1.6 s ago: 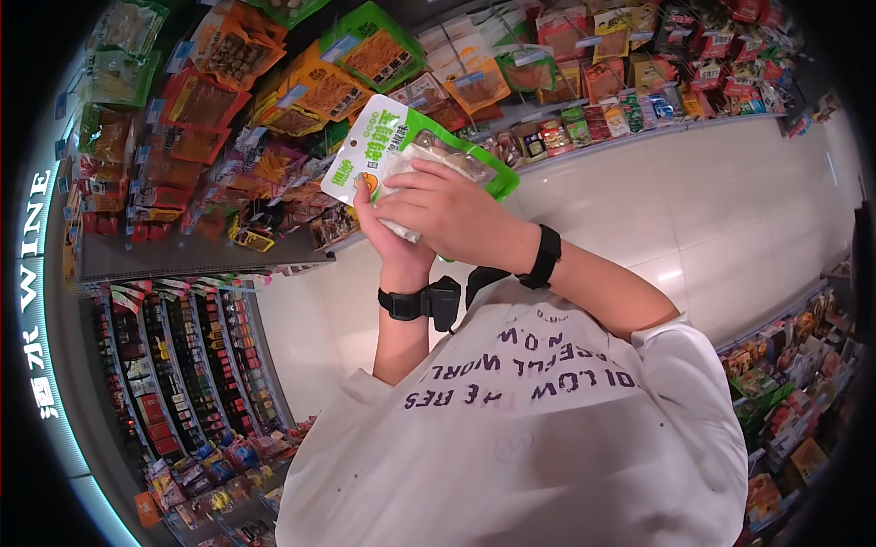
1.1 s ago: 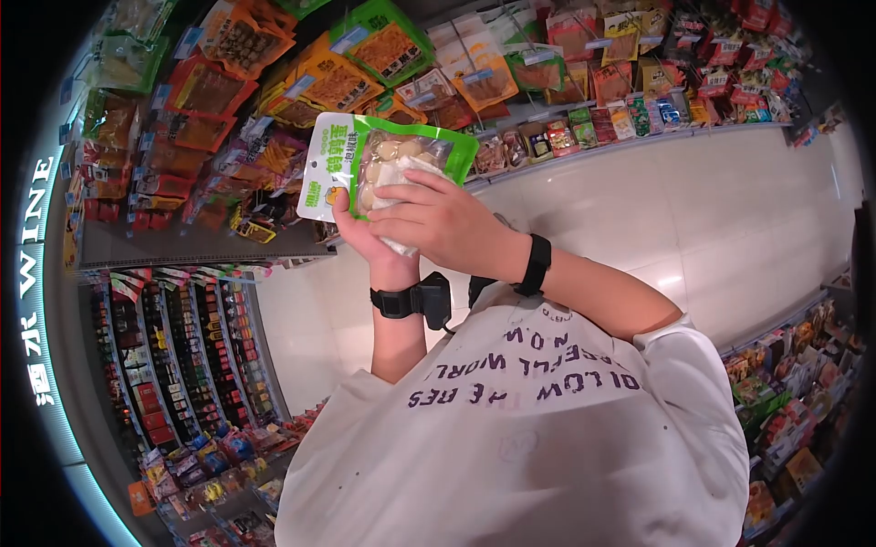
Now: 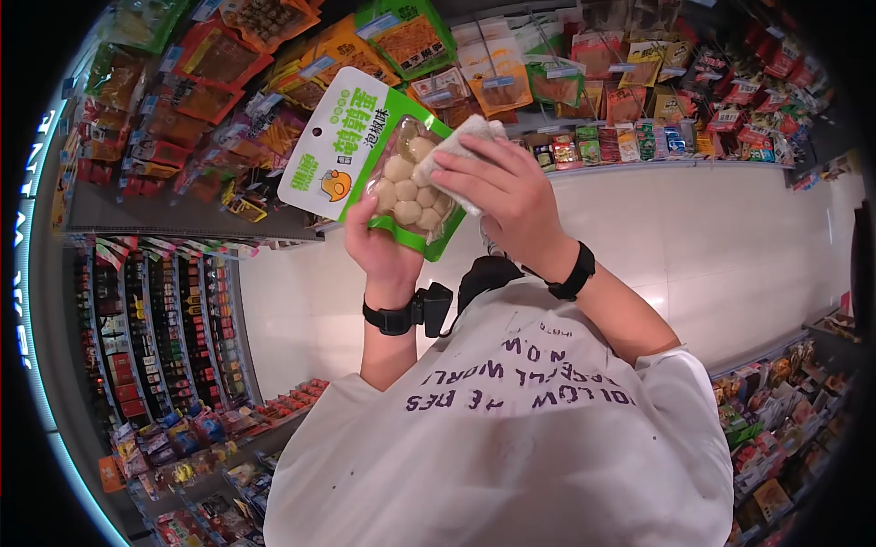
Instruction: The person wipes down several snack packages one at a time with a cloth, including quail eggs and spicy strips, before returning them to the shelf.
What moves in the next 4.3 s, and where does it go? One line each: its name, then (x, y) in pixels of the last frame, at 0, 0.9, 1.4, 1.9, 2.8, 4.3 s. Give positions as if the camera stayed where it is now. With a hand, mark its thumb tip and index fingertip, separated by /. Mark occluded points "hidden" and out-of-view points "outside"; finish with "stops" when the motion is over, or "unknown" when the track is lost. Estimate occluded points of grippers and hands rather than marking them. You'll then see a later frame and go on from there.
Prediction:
green and white quail egg packet: (383, 167) (419, 154) (366, 193) (406, 213) (317, 203) (242, 249)
white cloth: (458, 153) (489, 170) (411, 195) (453, 179) (270, 256) (256, 265)
left hand: (365, 193)/(391, 149) (387, 169)/(377, 155) (348, 220)/(382, 167) (386, 223)/(420, 194) (321, 261)/(325, 231) (226, 263)/(236, 237)
right hand: (471, 196)/(441, 182) (465, 195)/(456, 167) (418, 268)/(393, 205) (454, 208)/(440, 169) (286, 258)/(263, 248) (274, 279)/(253, 279)

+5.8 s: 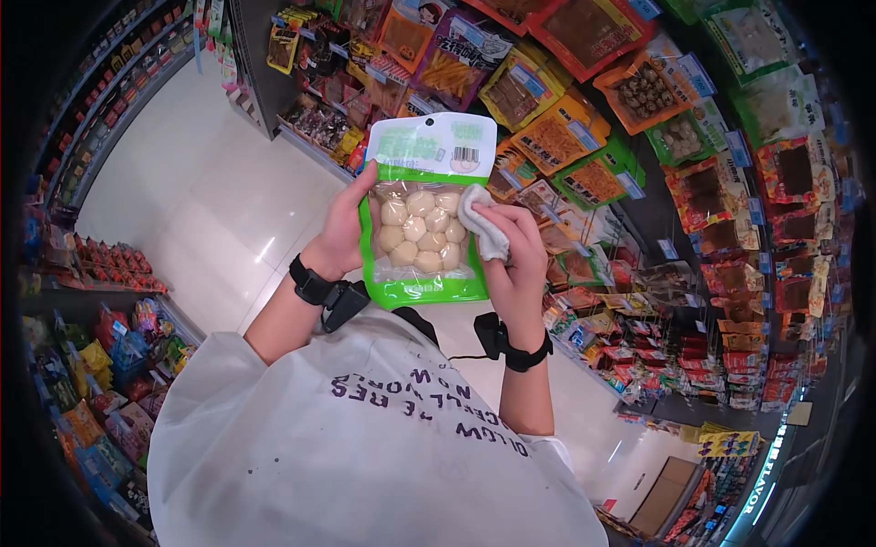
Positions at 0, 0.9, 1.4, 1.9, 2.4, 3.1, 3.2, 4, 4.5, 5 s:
green and white quail egg packet: (426, 208) (427, 199) (460, 181) (552, 237) (608, 198) (664, 147) (669, 149) (671, 143) (688, 134) (688, 134)
white cloth: (483, 223) (504, 265) (472, 211) (569, 274) (649, 240) (731, 190) (736, 186) (736, 195) (709, 232) (698, 237)
left hand: (374, 160)/(429, 167) (396, 150)/(439, 163) (447, 192)/(473, 186) (510, 257)/(537, 232) (616, 201)/(614, 194) (679, 163)/(676, 153) (687, 166)/(685, 156) (685, 154)/(686, 145) (688, 207)/(703, 187) (680, 186)/(677, 176)
right hand: (485, 247)/(479, 211) (507, 271)/(511, 267) (442, 239)/(488, 192) (546, 267)/(552, 253) (637, 238)/(637, 224) (726, 202)/(738, 182) (732, 196)/(742, 180) (731, 206)/(739, 189) (707, 236)/(712, 226) (706, 240)/(701, 231)

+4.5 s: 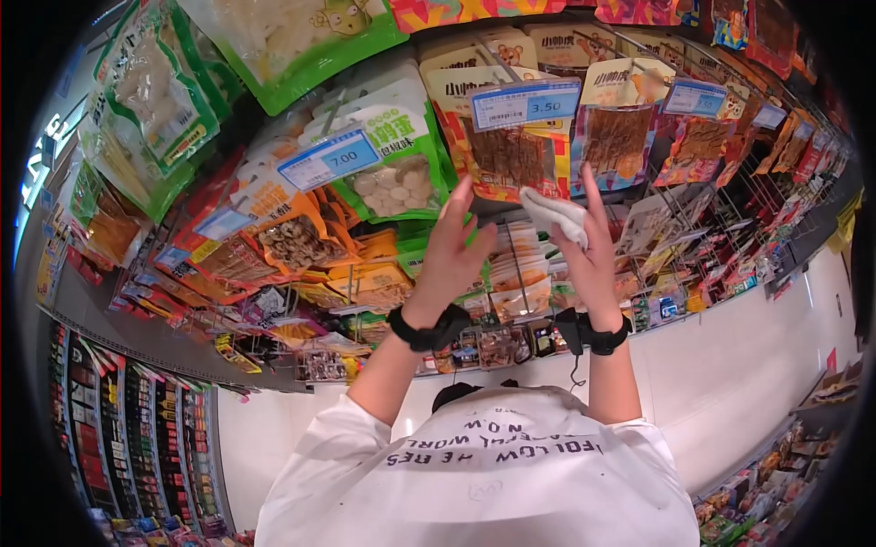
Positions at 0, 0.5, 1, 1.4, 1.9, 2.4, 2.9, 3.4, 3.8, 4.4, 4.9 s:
white cloth: (554, 216) (563, 228) (587, 292) (553, 376) (482, 467) (446, 514) (625, 545) (662, 533) (588, 539) (585, 535) (637, 507)
spicy strip packet with tiger cartoon: (504, 137) (509, 153) (514, 211) (474, 316) (442, 450) (431, 499) (596, 529) (641, 528) (583, 535) (570, 526) (604, 523)
left hand: (489, 234)/(474, 177) (482, 194)/(473, 180) (496, 241)/(496, 240) (450, 319)/(462, 292) (412, 437)/(446, 427) (397, 484)/(437, 474) (585, 533)/(615, 511) (615, 539)/(644, 499) (532, 542)/(566, 509) (532, 532)/(557, 505) (577, 525)/(599, 502)
right hand: (558, 227)/(550, 199) (576, 215)/(564, 205) (600, 280)/(590, 261) (566, 366)/(558, 349) (488, 479)/(484, 461) (461, 524)/(435, 510) outside/(635, 543) (653, 537)/(665, 534) outside/(581, 544) (580, 542)/(575, 546) (642, 508)/(646, 502)

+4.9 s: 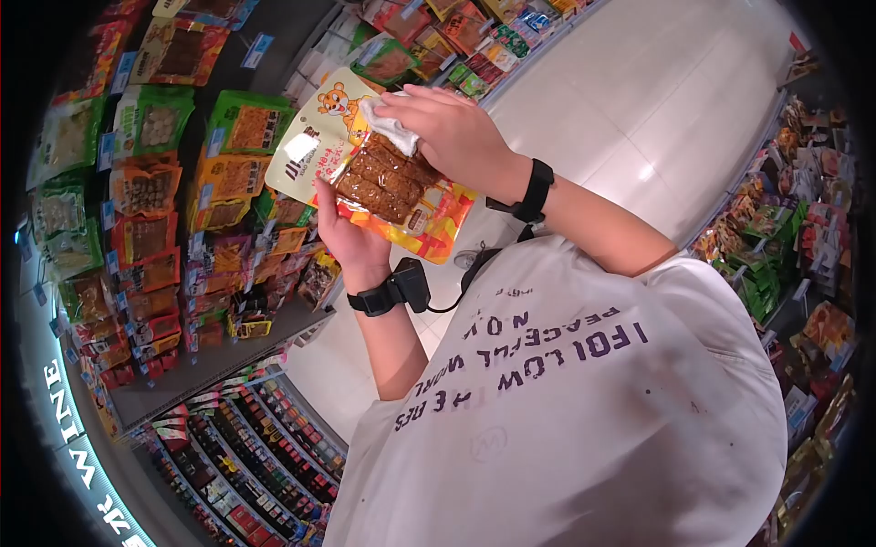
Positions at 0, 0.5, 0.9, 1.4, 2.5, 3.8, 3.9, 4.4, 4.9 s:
white cloth: (391, 124) (398, 131) (417, 135) (437, 92) (368, 184) (333, 231) (344, 234) (335, 242) (279, 230)
spicy strip packet with tiger cartoon: (370, 167) (355, 169) (357, 168) (360, 161) (303, 161) (292, 190) (292, 201) (302, 214) (255, 208)
left hand: (315, 182)/(339, 150) (293, 196)/(318, 161) (288, 192)/(313, 156) (297, 192)/(314, 153) (272, 209)/(285, 163) (282, 238)/(298, 190) (286, 241)/(298, 196) (277, 237)/(293, 201) (245, 228)/(255, 202)
right hand: (427, 126)/(385, 110) (431, 131)/(392, 121) (441, 133)/(404, 129) (423, 117)/(410, 101) (397, 206)/(357, 213) (355, 244)/(327, 248) (371, 243)/(340, 252) (360, 246)/(326, 258) (298, 224)/(270, 244)

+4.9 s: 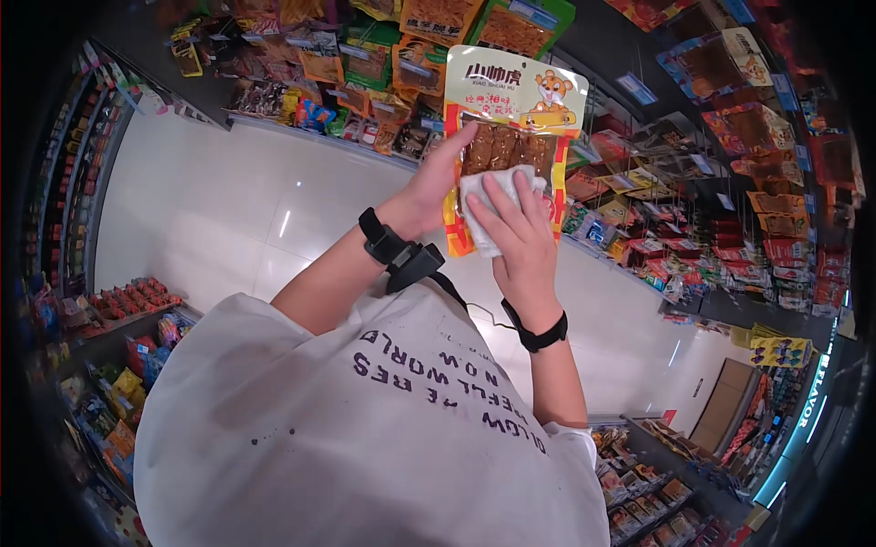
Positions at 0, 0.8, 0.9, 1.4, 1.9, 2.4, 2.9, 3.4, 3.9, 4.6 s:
white cloth: (498, 208) (576, 165) (567, 160) (518, 123) (551, 167) (536, 162) (502, 87) (460, 93) (386, 113) (367, 119)
spicy strip packet with tiger cartoon: (509, 148) (529, 121) (522, 116) (514, 71) (490, 103) (423, 93) (428, 113) (433, 128) (422, 115) (385, 81)
left hand: (474, 126)/(508, 136) (492, 85)/(523, 104) (485, 78)/(515, 96) (507, 99)/(514, 72) (434, 80)/(440, 61) (387, 49)/(427, 60) (400, 66)/(447, 79) (422, 93)/(454, 110) (373, 54)/(423, 61) (322, 52)/(379, 40)
right hand: (509, 234)/(476, 197) (569, 167)/(582, 138) (567, 170)/(573, 139) (489, 142)/(523, 107) (507, 167)/(526, 141) (552, 153)/(550, 144) (502, 111)/(504, 65) (455, 110)/(458, 77) (402, 134)/(378, 92) (385, 152)/(342, 118)

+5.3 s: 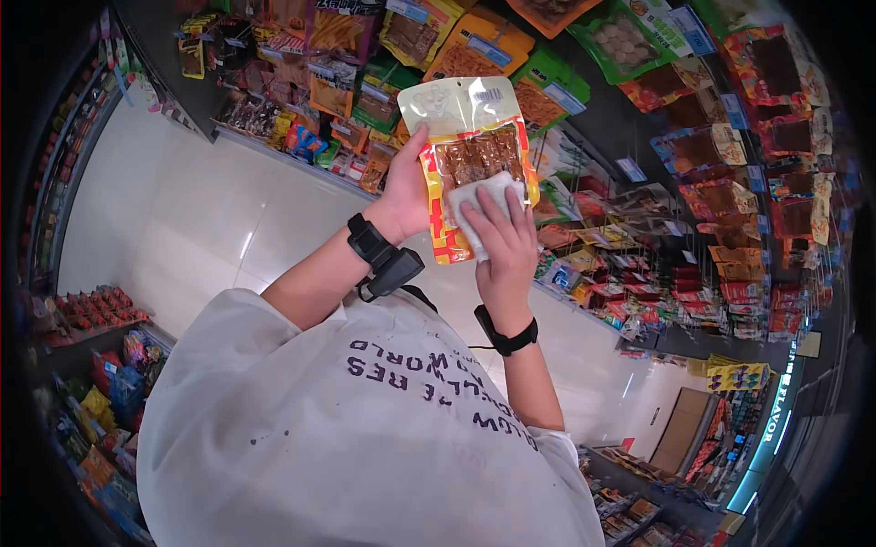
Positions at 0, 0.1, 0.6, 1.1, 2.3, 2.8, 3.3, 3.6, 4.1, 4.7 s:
white cloth: (483, 212) (498, 200) (506, 212) (443, 220) (536, 197) (577, 185) (578, 179) (544, 185) (578, 207) (648, 208)
spicy strip packet with tiger cartoon: (468, 164) (475, 170) (470, 162) (463, 147) (440, 149) (509, 178) (530, 185) (531, 163) (576, 169) (626, 157)
left hand: (429, 126)/(475, 132) (445, 135)/(488, 140) (426, 121)/(480, 130) (402, 121)/(468, 126) (387, 194)/(439, 150) (458, 205)/(472, 201) (515, 159)/(538, 173) (511, 152)/(530, 164) (579, 184)/(581, 166) (626, 128)/(620, 125)
right hand: (493, 244)/(469, 205) (501, 234)/(483, 191) (506, 242)/(491, 200) (454, 254)/(420, 218) (531, 212)/(526, 181) (572, 213)/(578, 170) (561, 210)/(573, 158) (533, 223)/(534, 170) (556, 223)/(579, 200) (636, 204)/(633, 191)

